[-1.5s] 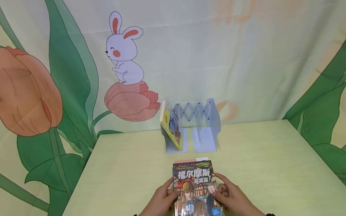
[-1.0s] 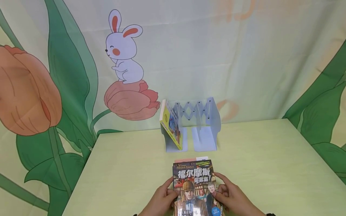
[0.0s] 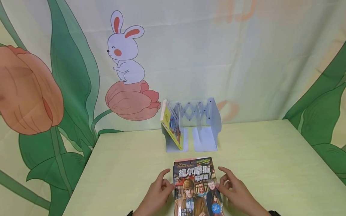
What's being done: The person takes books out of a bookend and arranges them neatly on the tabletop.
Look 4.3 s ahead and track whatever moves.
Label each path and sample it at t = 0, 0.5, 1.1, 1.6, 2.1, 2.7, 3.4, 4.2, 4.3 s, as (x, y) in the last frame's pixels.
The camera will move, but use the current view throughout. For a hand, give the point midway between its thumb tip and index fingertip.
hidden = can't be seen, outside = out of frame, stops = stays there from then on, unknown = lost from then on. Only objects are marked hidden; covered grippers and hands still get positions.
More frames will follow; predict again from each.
left hand: (169, 167) (162, 156) (165, 153) (167, 148) (167, 139) (163, 130) (159, 125) (163, 122) (163, 121)
right hand: (207, 168) (211, 157) (207, 160) (207, 158) (204, 156) (198, 154) (191, 153) stops

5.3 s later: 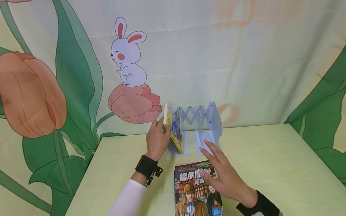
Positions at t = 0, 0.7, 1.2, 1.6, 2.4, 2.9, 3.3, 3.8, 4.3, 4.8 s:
yellow and white book with Ferris wheel cover: (174, 128) (174, 128) (173, 128) (173, 128) (172, 124) (171, 119) (169, 115) (168, 112) stops

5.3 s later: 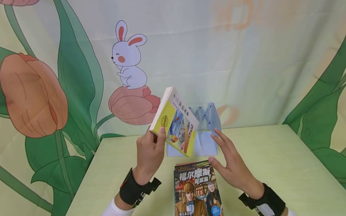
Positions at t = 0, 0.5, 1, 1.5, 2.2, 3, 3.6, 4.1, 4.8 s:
yellow and white book with Ferris wheel cover: (176, 123) (182, 134) (190, 146) (192, 154) (195, 164) (196, 167) (198, 163) (197, 163) (197, 171)
left hand: (161, 125) (165, 130) (170, 137) (170, 139) (171, 141) (170, 142) (174, 156) (174, 152) (172, 157)
right hand: (203, 143) (204, 141) (204, 141) (204, 143) (202, 148) (205, 151) (209, 151) (207, 152) (204, 156)

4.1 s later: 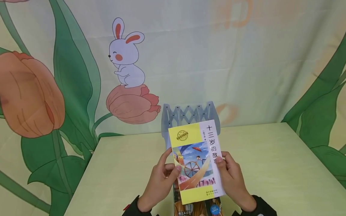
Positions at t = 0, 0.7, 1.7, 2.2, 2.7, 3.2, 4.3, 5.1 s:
yellow and white book with Ferris wheel cover: (196, 162) (195, 170) (198, 180) (198, 184) (197, 189) (197, 192) stops
left hand: (173, 151) (171, 156) (174, 164) (174, 166) (174, 169) (175, 172) stops
right hand: (206, 151) (203, 155) (204, 162) (203, 164) (202, 167) (203, 169) (201, 172) (200, 172)

